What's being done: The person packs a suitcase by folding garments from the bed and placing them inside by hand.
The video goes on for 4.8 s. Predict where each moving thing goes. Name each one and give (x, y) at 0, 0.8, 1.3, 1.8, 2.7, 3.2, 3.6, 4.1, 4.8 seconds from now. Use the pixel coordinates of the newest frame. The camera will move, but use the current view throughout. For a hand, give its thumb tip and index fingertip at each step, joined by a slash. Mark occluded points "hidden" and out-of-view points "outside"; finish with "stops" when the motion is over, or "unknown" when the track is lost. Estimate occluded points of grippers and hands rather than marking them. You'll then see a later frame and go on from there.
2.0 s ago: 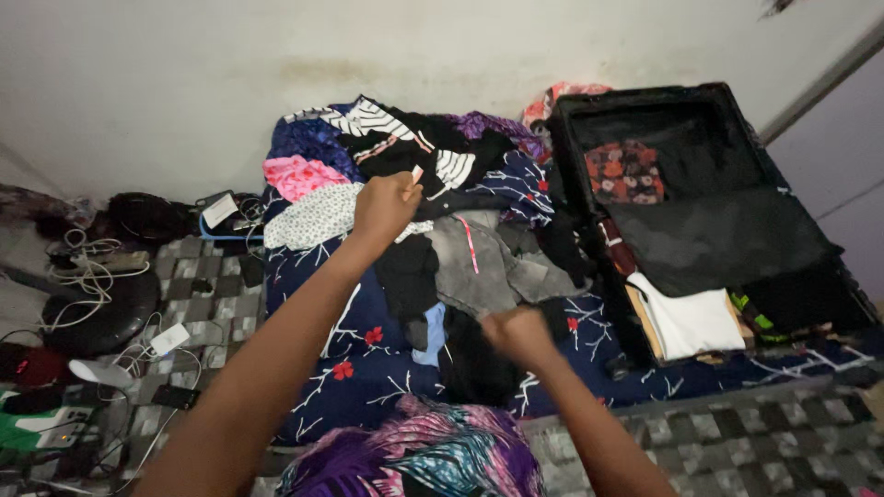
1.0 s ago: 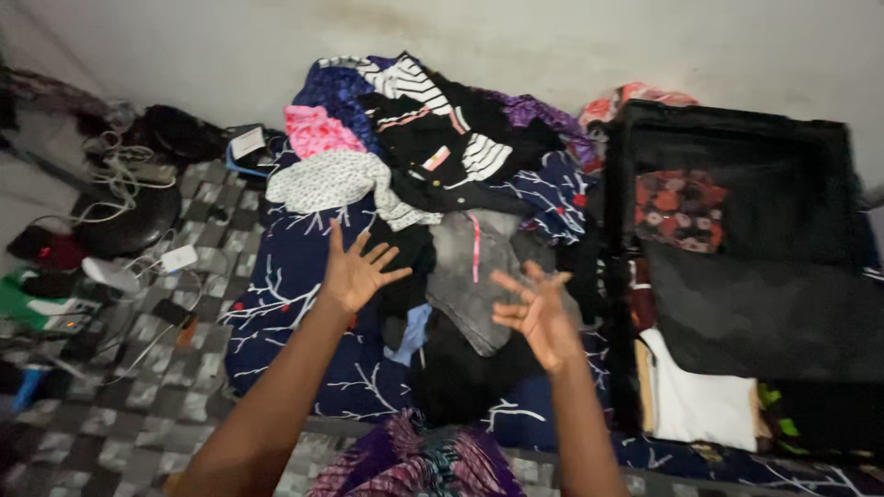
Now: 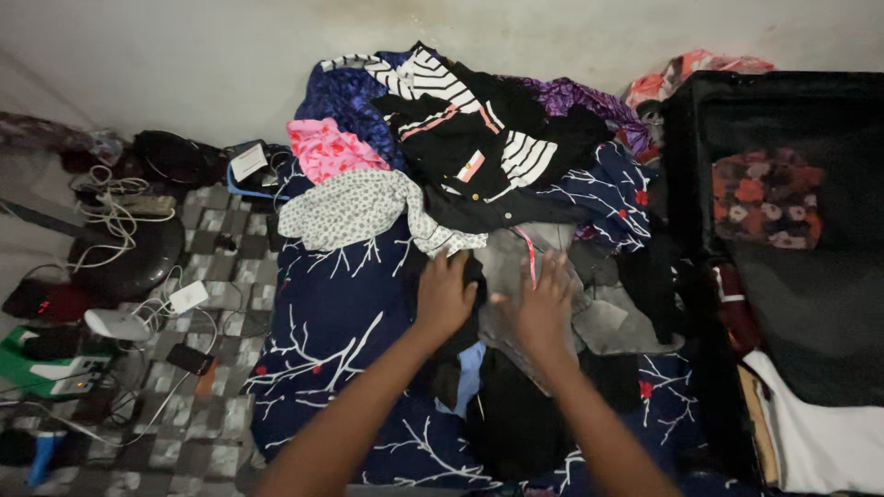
black cardigan with pink and white trim: (446, 138) (446, 138) (450, 143) (536, 374) (710, 382) outside outside outside outside
left hand: (473, 289)/(464, 256) (432, 272)/(421, 239) (443, 294)/(431, 275) (488, 269)/(508, 266) (797, 264)/(706, 89) (693, 265)/(715, 240) outside outside (853, 415)/(867, 397)
right hand: (493, 299)/(525, 260) (459, 225)/(466, 203) (479, 191)/(476, 182) (594, 396)/(551, 342) outside outside outside outside outside

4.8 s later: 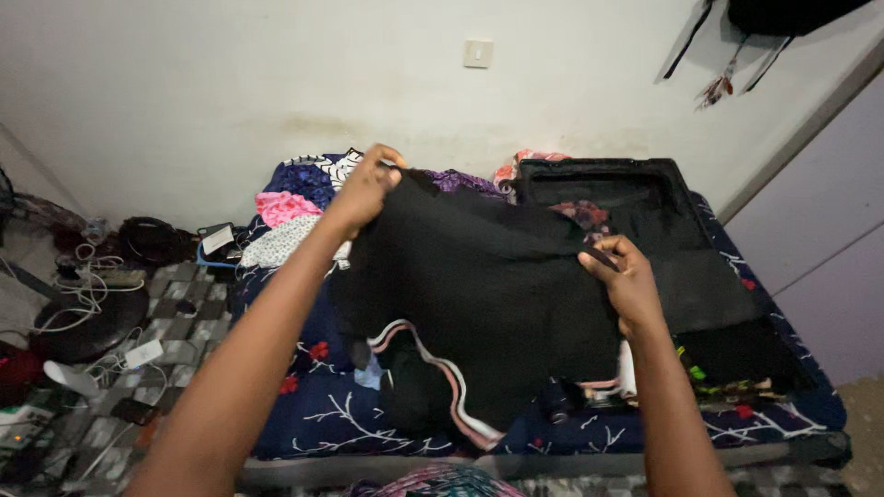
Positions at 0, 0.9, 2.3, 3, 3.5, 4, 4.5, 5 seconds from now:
black cardigan with pink and white trim: (477, 290) (415, 259) (420, 327) (575, 350) (581, 332) (539, 290) (475, 263) (438, 266)
left hand: (399, 178)/(403, 172) (331, 144)/(334, 139) (474, 214)/(494, 216) (593, 270)/(576, 243) (521, 212)/(504, 191) (481, 163)/(490, 175) (430, 123)/(442, 137) (411, 126)/(431, 142)
right hand: (583, 258)/(595, 253) (555, 243)/(564, 234) (457, 266)/(498, 214) (601, 261)/(601, 247) (720, 295)/(706, 269) (694, 265)/(672, 262) (594, 252)/(581, 237) (533, 270)/(562, 235)

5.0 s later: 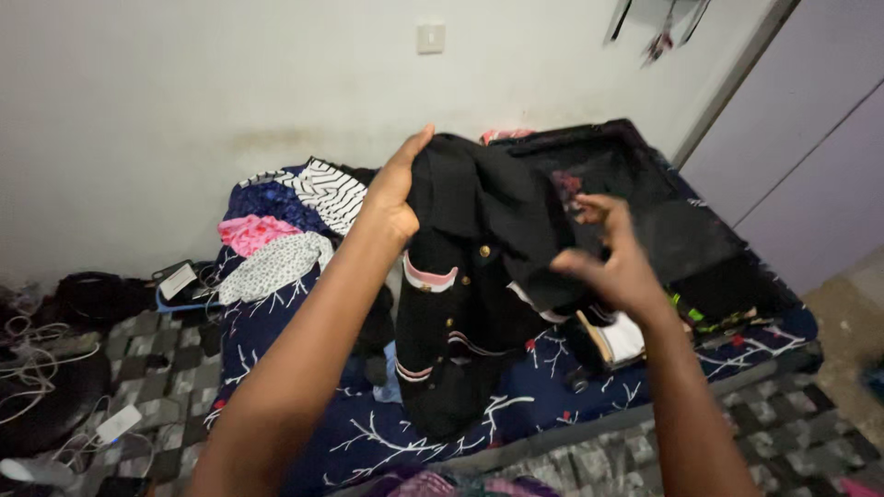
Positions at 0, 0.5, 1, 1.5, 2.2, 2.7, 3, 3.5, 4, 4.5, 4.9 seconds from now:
black cardigan with pink and white trim: (477, 255) (498, 243) (506, 261) (505, 253) (499, 250) (528, 229) (533, 242) (537, 220) (547, 253) (542, 285) (553, 278)
left hand: (432, 124)/(451, 137) (417, 112)/(459, 148) (446, 138)/(463, 153) (454, 186)/(446, 173) (437, 139)/(440, 145) (458, 119)/(461, 129) (490, 117)/(490, 127) (511, 98)/(510, 110) (516, 102)/(524, 120) (587, 208)/(567, 204) (559, 163)/(567, 186)
right hand: (572, 243)/(588, 208) (632, 192)/(612, 187) (640, 192)/(598, 191) (626, 183)/(621, 197) (604, 249)/(599, 247) (647, 215)/(646, 207) (647, 186)/(660, 207) (660, 196)/(654, 196) (684, 190)/(659, 182) (662, 195)/(647, 194) (669, 212)/(660, 204)

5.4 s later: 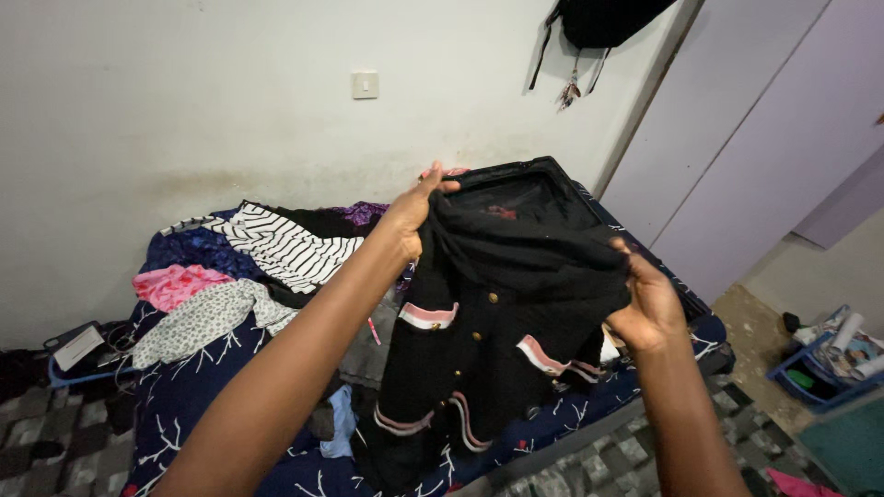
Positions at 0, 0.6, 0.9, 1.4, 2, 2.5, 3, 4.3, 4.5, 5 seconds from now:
black cardigan with pink and white trim: (500, 306) (502, 301) (490, 299) (501, 298) (478, 280) (480, 261) (475, 259) (458, 253) (472, 242) (446, 244)
left hand: (438, 160)/(459, 187) (451, 180)/(450, 193) (444, 165)/(444, 189) (471, 221)/(464, 210) (453, 165)/(446, 166) (468, 134)/(466, 140) (440, 109)/(442, 118) (416, 106)/(414, 112) (400, 95)/(401, 105) (417, 81)/(414, 89)
right hand: (625, 252)/(618, 245) (603, 273)/(599, 263) (612, 263)/(602, 259) (625, 227)/(615, 222) (590, 261)/(583, 256) (554, 303)/(554, 266) (563, 301)/(570, 267) (559, 279)/(546, 248) (568, 264)/(570, 228) (546, 282)/(527, 256)

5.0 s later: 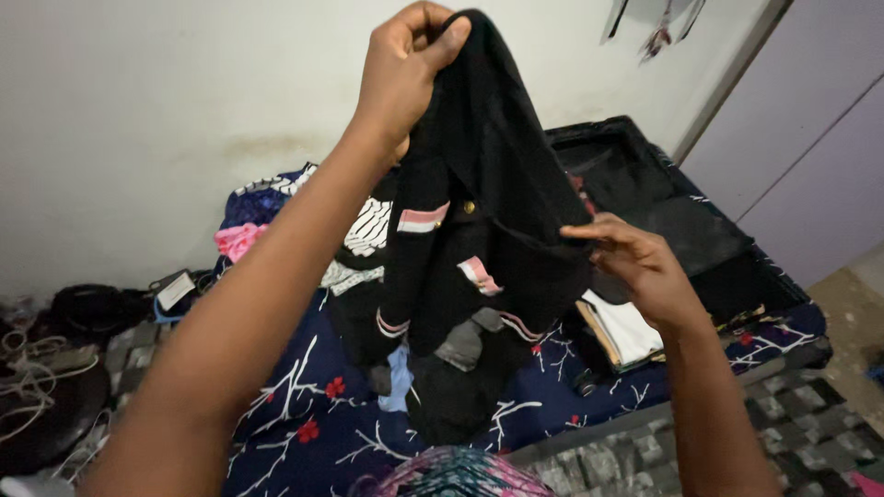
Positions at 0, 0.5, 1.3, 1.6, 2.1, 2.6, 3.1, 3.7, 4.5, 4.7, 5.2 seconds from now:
black cardigan with pink and white trim: (486, 214) (465, 204) (484, 192) (511, 213) (492, 261) (511, 258) (529, 283) (504, 277) (473, 271) (476, 222) (520, 262)
left hand: (466, 26)/(462, 36) (457, 11)/(456, 13) (418, 40)/(416, 49) (427, 93)/(412, 87) (499, 136)/(480, 128) (534, 212)/(515, 140) (525, 207)/(563, 168) (515, 258)/(524, 208) (475, 207)/(484, 220) (475, 196)/(498, 203) (499, 213)/(547, 223)
right hand: (594, 262)/(575, 233) (549, 284)/(537, 246) (581, 216)/(592, 183) (622, 192)/(629, 159) (559, 177)/(580, 165) (565, 187)/(565, 143) (578, 240)/(571, 201) (519, 230)/(521, 203) (536, 235)/(572, 229) (557, 259)/(547, 267) (507, 276)/(526, 252)

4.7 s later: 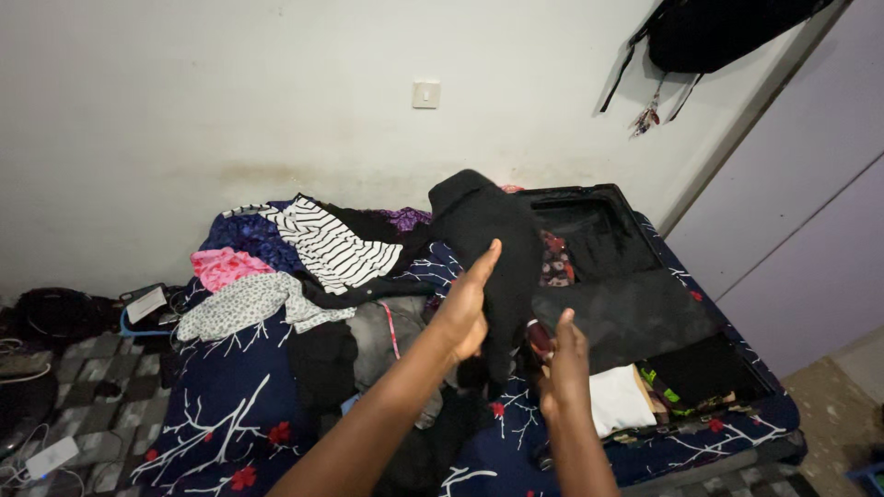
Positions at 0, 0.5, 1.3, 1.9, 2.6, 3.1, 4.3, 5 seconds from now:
black cardigan with pink and white trim: (490, 269) (531, 313) (557, 291) (547, 318) (471, 345) (524, 355) (656, 229) (633, 232)
left hand: (495, 247)/(513, 253) (517, 265)/(561, 276) (539, 262)/(502, 254) (542, 269)/(545, 263) (445, 310)/(471, 308) (486, 319)/(514, 318) (652, 217)/(620, 207) (550, 287)/(550, 302)
right hand: (567, 309)/(556, 315) (516, 322)/(535, 299) (536, 301)/(526, 295) (602, 277)/(581, 262) (505, 266)/(540, 260) (562, 347)/(539, 342) (702, 230)/(709, 224) (570, 343)/(567, 342)

